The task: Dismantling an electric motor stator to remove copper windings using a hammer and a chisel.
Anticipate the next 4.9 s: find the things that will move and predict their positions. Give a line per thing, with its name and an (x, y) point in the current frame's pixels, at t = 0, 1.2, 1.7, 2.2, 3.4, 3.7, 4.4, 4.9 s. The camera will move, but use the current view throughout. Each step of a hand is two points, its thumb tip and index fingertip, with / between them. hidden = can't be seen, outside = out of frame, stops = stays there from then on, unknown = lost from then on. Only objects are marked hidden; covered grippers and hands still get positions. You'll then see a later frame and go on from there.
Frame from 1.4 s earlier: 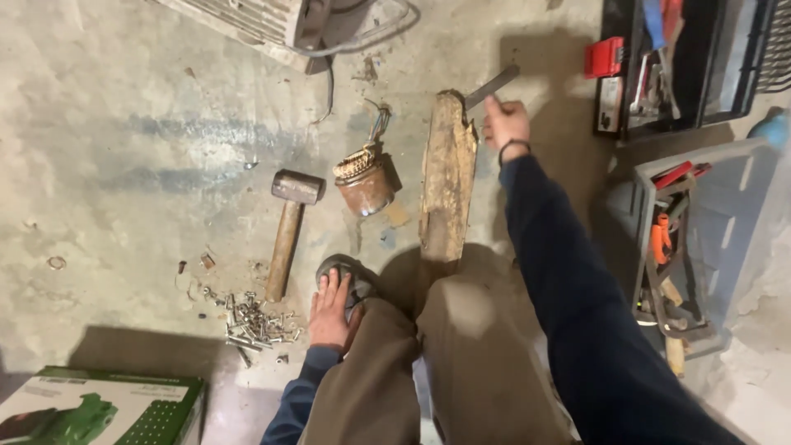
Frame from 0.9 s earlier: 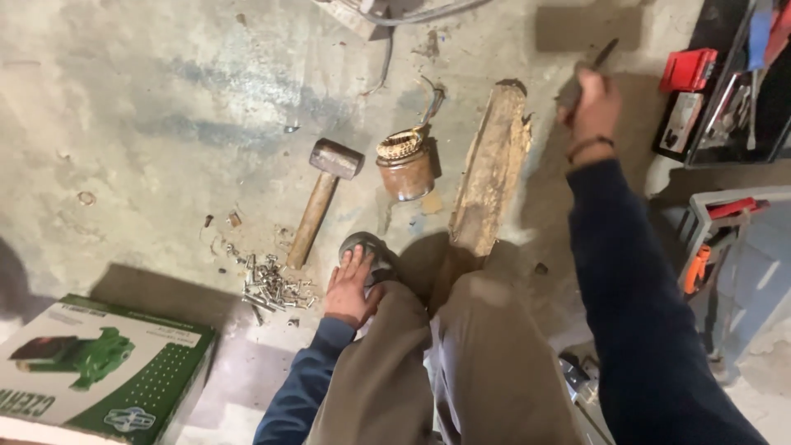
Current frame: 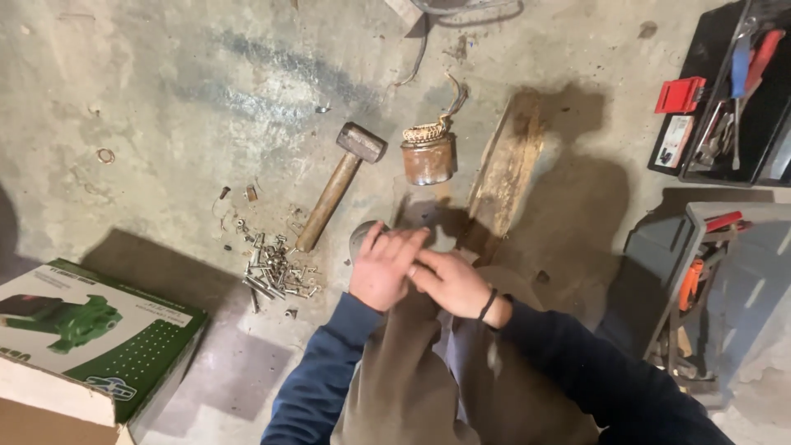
flat steel chisel: (403, 218) (369, 246) (549, 158) (533, 175) (524, 152) (517, 159) (526, 193) (513, 181)
wooden-handled club hammer: (342, 177) (427, 217) (581, 264) (592, 274) (606, 207) (618, 236) (615, 240) (606, 245)
left hand: (409, 266)/(423, 227) (384, 251)/(387, 232) (582, 149)/(562, 152) (548, 148)/(532, 165) (530, 126)/(516, 149) (524, 134)/(511, 153) (533, 181)/(524, 183) (529, 155)/(513, 172)
right hand: (410, 271)/(405, 256) (424, 234)/(422, 241) (570, 293)/(574, 308) (587, 305)/(580, 311) (576, 235)/(579, 243) (594, 263)/(594, 266) (587, 272)/(584, 275) (584, 278)/(581, 280)

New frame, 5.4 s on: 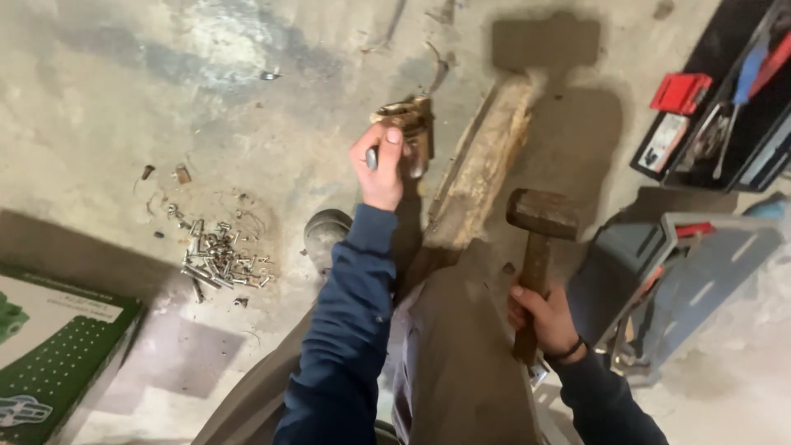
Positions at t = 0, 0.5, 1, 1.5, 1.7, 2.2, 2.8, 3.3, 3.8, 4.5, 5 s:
flat steel chisel: (373, 157) (414, 161) (421, 158) (436, 168) (457, 202) (455, 204) (462, 200) (468, 193) (467, 187) (452, 183) (440, 172)
wooden-handled club hammer: (536, 256) (515, 247) (510, 213) (549, 264) (543, 275) (528, 292) (516, 289) (514, 289) (516, 291) (733, 299) (592, 253)
rusty motor stator with copper windings: (408, 133) (395, 139) (383, 152) stops
left hand: (395, 130)/(402, 147) (436, 136)/(418, 156) (441, 138)/(427, 155) (446, 134)/(435, 148) (471, 176)/(451, 191) (472, 181)/(453, 195) (476, 183)/(461, 189) (478, 193)/(477, 186) (482, 175)/(473, 176) (464, 169)/(454, 173) (456, 155)/(440, 170)
right hand: (516, 290)/(515, 290) (502, 280)/(501, 290) (517, 249)/(510, 256) (543, 278)/(532, 303) (554, 295)/(525, 302) (539, 303)/(516, 319) (528, 300)/(506, 319) (527, 300)/(508, 325) (530, 301)/(507, 320) (639, 273)/(650, 285) (545, 275)/(545, 276)

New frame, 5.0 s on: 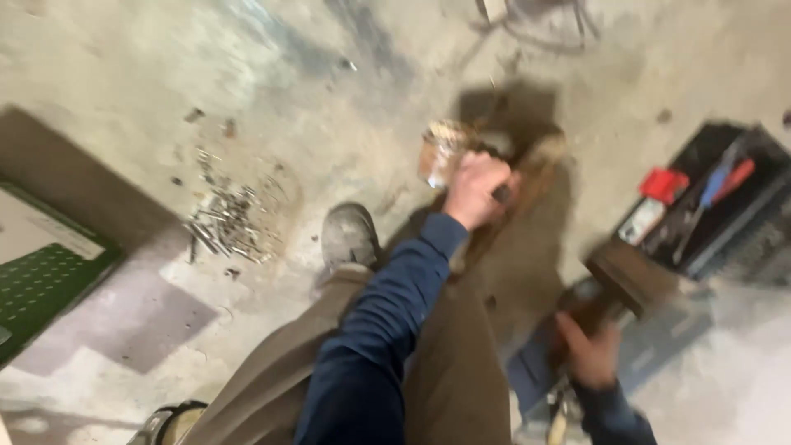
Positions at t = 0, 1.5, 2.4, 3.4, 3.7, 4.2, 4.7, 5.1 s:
flat steel chisel: (501, 194) (512, 212) (510, 210) (501, 216) (499, 197) (435, 222) (229, 193) (302, 184)
wooden-handled club hammer: (612, 307) (544, 334) (540, 332) (705, 363) (535, 279) (546, 310) (529, 307) (532, 301)
rusty motor stator with copper windings: (445, 153) (445, 153) (445, 153) (445, 153) (458, 155) (336, 145) (297, 176) (357, 204)
left hand: (519, 182)/(502, 191) (525, 212)/(520, 210) (526, 210)/(518, 208) (515, 207)/(506, 210) (519, 202)/(517, 201) (427, 220)/(435, 212) (319, 176)/(273, 158) (338, 203)/(313, 162)
right hand: (562, 317)/(562, 318) (519, 355)/(516, 361) (518, 355)/(515, 359) (624, 326)/(640, 316) (510, 285)/(521, 294) (524, 335)/(526, 346) stops

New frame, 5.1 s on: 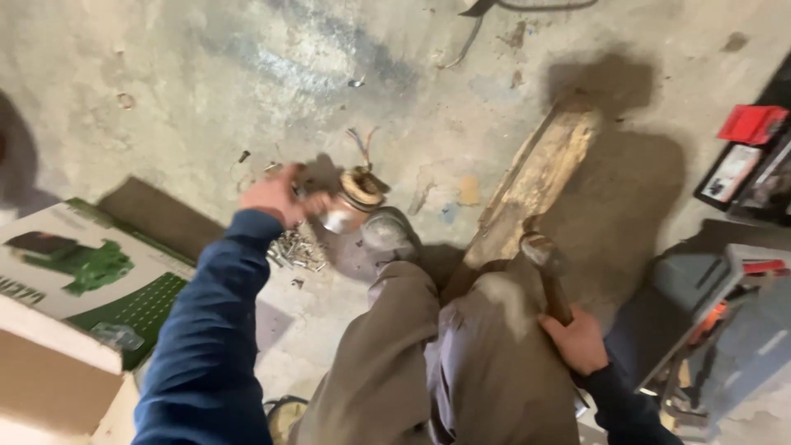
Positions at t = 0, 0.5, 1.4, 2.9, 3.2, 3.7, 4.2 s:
flat steel chisel: (294, 189) (340, 190) (425, 192) (330, 167) (335, 158) (388, 159) (416, 194)
wooden-handled club hammer: (550, 278) (561, 272) (547, 274) (556, 285) (552, 283) (555, 279) (540, 258)
rusty motor stator with copper windings: (352, 201) (371, 184) (482, 183) (422, 141) (407, 135) (414, 142) (435, 179)
left hand: (331, 203)/(303, 166) (374, 216)/(350, 163) (443, 197)/(433, 155) (387, 174)/(408, 118) (380, 143)/(413, 115) (395, 173)/(383, 106) (412, 213)/(419, 149)
right hand: (543, 318)/(551, 319) (553, 307)/(561, 312) (550, 310)/(558, 305) (554, 320)/(563, 320) (550, 320)/(557, 320) (551, 315)/(559, 316) (537, 296)/(545, 300)

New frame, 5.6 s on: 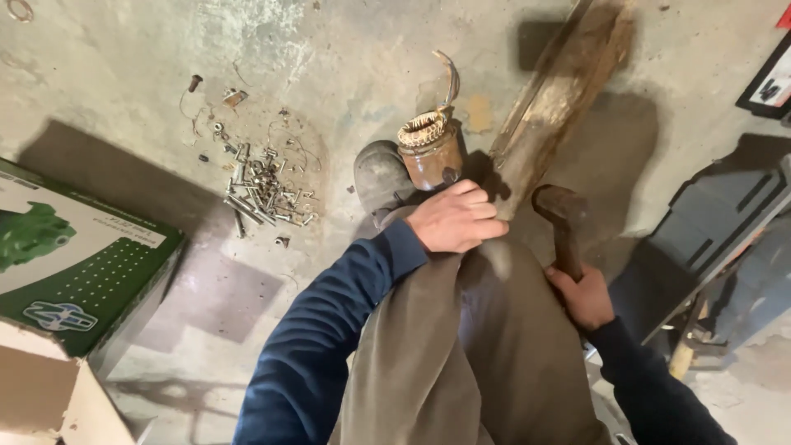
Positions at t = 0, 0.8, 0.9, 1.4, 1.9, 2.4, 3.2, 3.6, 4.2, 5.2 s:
flat steel chisel: (452, 180) (361, 137) (357, 148) (372, 177) (378, 179) (397, 182) (419, 176) (408, 172) (393, 197) (385, 184)
wooden-handled club hammer: (564, 237) (530, 186) (525, 187) (520, 192) (517, 200) (512, 205) (693, 316) (514, 243) stops
left hand: (484, 233)/(502, 230) (379, 144)/(370, 131) (376, 156)/(366, 143) (395, 184)/(380, 169) (398, 180)/(385, 168) (417, 176)/(405, 164) (418, 179)/(420, 163) (417, 177)/(411, 163) (409, 196)/(406, 187) (408, 192)/(393, 185)
right hand: (551, 272)/(551, 280) (525, 224)/(535, 226) (523, 225)/(533, 225) (520, 229)/(528, 227) (515, 235)/(523, 234) (511, 240)/(523, 239) (492, 268)/(501, 240) (516, 279)/(520, 266) (512, 285)/(521, 281) (521, 281)/(519, 262)

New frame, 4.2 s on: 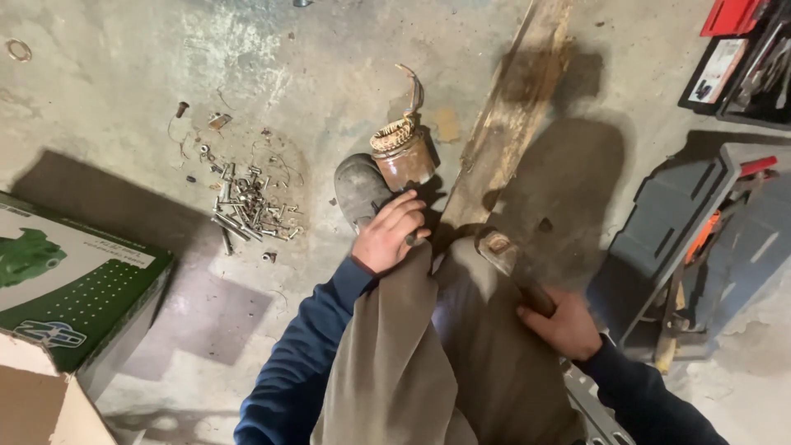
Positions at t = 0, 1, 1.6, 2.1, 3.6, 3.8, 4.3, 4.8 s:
flat steel chisel: (409, 230) (402, 218) (402, 221) (402, 223) (435, 232) (434, 233) (432, 236) (432, 223)
wooden-handled club hammer: (519, 274) (522, 278) (524, 280) (520, 281) (708, 425) (492, 255) (527, 277) (519, 274)
left hand: (423, 228)/(422, 221) (424, 226)/(409, 219) (425, 226)/(410, 219) (425, 228)/(411, 219) (437, 233)/(432, 224) (432, 229)/(433, 219) (439, 235)/(441, 220) (444, 229)/(441, 217)
right hand: (522, 312)/(530, 308) (531, 309)/(528, 291) (533, 310)/(530, 290) (531, 312)/(531, 301) (576, 369)/(569, 335) (512, 291)/(516, 271) (531, 315)/(529, 309) (524, 311)/(525, 307)

